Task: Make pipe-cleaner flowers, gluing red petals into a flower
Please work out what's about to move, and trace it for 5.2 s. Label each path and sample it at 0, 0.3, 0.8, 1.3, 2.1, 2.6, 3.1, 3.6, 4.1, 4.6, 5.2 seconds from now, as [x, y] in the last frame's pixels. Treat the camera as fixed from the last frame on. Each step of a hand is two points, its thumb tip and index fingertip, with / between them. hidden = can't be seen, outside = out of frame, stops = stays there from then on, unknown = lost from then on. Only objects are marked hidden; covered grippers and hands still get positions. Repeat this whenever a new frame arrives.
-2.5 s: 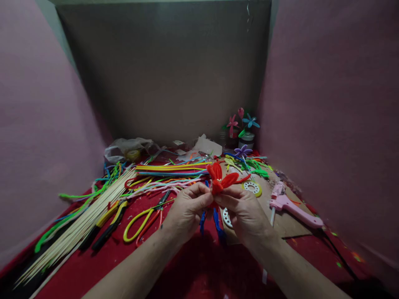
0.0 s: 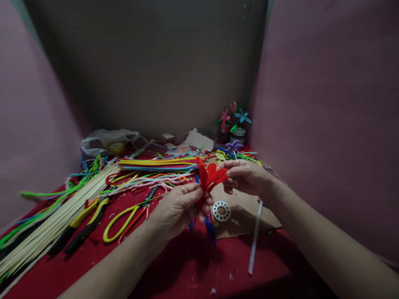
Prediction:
red pipe-cleaner flower: [208, 177] [199, 170] [199, 167] [183, 159] [185, 161] [186, 161] [186, 161] [186, 161] [186, 161] [187, 161] [193, 163]
pink hot glue gun: [280, 199] [280, 199] [278, 197] [251, 173] [227, 181] [226, 181] [227, 182] [227, 183] [231, 183] [253, 188] [272, 192]
left hand: [206, 190]/[209, 195] [199, 183]/[200, 189] [195, 180]/[197, 187] [182, 171]/[185, 179] [181, 171]/[185, 179] [183, 172]/[186, 180] [183, 172]/[186, 179] [183, 172]/[186, 180] [184, 172]/[187, 180] [184, 171]/[186, 180] [190, 175]/[191, 185]
right hand: [225, 177]/[218, 173] [260, 179]/[255, 173] [281, 206]/[273, 186] [252, 182]/[245, 186] [222, 189]/[220, 194] [222, 190]/[222, 194] [220, 192]/[225, 198] [220, 192]/[224, 198] [223, 195]/[228, 204] unknown

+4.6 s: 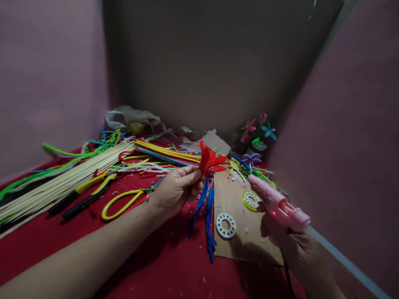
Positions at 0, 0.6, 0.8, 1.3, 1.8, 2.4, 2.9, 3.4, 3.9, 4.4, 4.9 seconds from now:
red pipe-cleaner flower: [209, 160] [214, 165] [214, 170] [225, 179] [230, 180] [231, 183] [235, 194] [228, 216] [241, 194] [238, 193] [218, 168]
pink hot glue gun: [271, 211] [287, 222] [291, 232] stops
single red pipe-cleaner petal: [218, 169] [218, 169] [218, 169] [251, 205] [239, 197] [235, 196] [237, 201] [225, 229] hidden hidden hidden
left hand: [204, 170]/[202, 180] [208, 177]/[206, 187] [211, 184]/[210, 194] [220, 194]/[222, 203] [221, 197]/[221, 203] [222, 198]/[221, 207] [224, 209]/[220, 213] [221, 226]/[217, 227] [231, 211]/[235, 231] [227, 206]/[216, 224] [212, 184]/[213, 195]

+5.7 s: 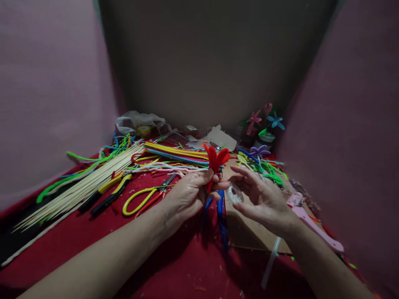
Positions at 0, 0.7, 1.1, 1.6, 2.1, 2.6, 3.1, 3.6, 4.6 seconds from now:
red pipe-cleaner flower: [216, 159] [213, 160] [225, 167] [229, 170] [228, 169] [231, 170] [234, 174] [239, 181] [236, 176]
left hand: [213, 173]/[217, 179] [212, 171]/[218, 179] [223, 178]/[225, 192] [226, 185]/[223, 200] [227, 184]/[226, 198] [226, 181]/[224, 198] [223, 182]/[219, 200] [228, 189]/[222, 209] [219, 194]/[222, 197]
right hand: [233, 203]/[231, 170] [232, 182]/[232, 190] [228, 180]/[226, 188] [225, 181]/[225, 184] [225, 182]/[224, 184] [225, 184]/[222, 179] [231, 191]/[229, 190] [234, 198]/[232, 197] [229, 188]/[230, 179]

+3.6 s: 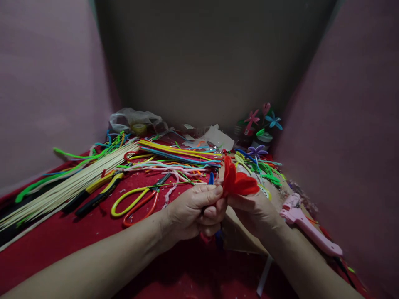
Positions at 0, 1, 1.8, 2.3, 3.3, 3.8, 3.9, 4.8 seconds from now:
left hand: [223, 189]/[216, 210] [215, 195]/[217, 198] [223, 197]/[218, 212] [228, 194]/[222, 203] [229, 194]/[219, 208] [228, 199]/[224, 202] [227, 197]/[223, 208] [229, 195]/[224, 214]
right hand: [229, 198]/[228, 197] [225, 187]/[226, 179] [231, 201]/[230, 198] [231, 188]/[229, 180] [234, 196]/[231, 188] [234, 191]/[231, 185] [233, 193]/[230, 185] [234, 197]/[226, 187]

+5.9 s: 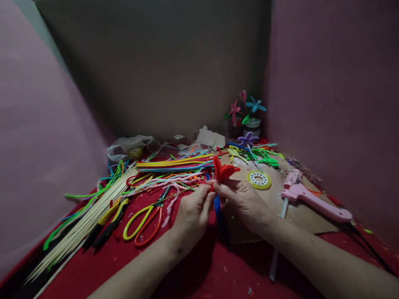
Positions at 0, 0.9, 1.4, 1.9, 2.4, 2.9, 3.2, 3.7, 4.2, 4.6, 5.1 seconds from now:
red pipe-cleaner flower: [223, 170] [223, 165] [214, 175] [211, 170] [211, 174] [212, 179] [212, 179] [215, 171] [214, 178] [208, 197] [215, 181]
left hand: [216, 195]/[214, 204] [214, 186]/[219, 192] [186, 172]/[197, 176] [184, 170]/[194, 188] [201, 180]/[199, 172] [226, 217]/[225, 160] [227, 216]/[220, 152] [219, 200]/[227, 169] [204, 178]/[216, 157] [220, 173]/[217, 181] [223, 200]/[205, 138]
right hand: [216, 184]/[207, 181] [215, 180]/[204, 180] [218, 182]/[211, 182] [214, 182]/[209, 187] [214, 183]/[211, 192] [218, 190]/[210, 198] [218, 190]/[214, 200] [216, 188]/[211, 196] [217, 186]/[216, 198] [211, 201]/[215, 216] [220, 189]/[219, 202]

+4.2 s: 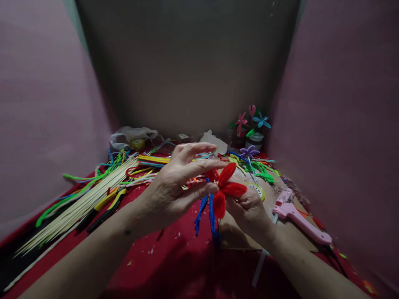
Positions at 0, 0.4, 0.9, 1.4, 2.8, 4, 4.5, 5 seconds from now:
red pipe-cleaner flower: [221, 187] [213, 203] [220, 189] [223, 187] [224, 184] [225, 188] [227, 178] [228, 179]
left hand: [216, 187]/[228, 170] [228, 184]/[224, 190] [231, 209]/[220, 151] [237, 218]/[220, 161] [227, 214]/[220, 186] [172, 167]/[193, 141] [226, 200]/[220, 181] [217, 198]/[218, 199]
right hand: [222, 194]/[218, 204] [215, 207]/[216, 221] [224, 197]/[221, 209] [227, 194]/[225, 209] [220, 195]/[212, 190] [224, 198]/[218, 198] [222, 186]/[218, 188] [221, 186]/[223, 203]

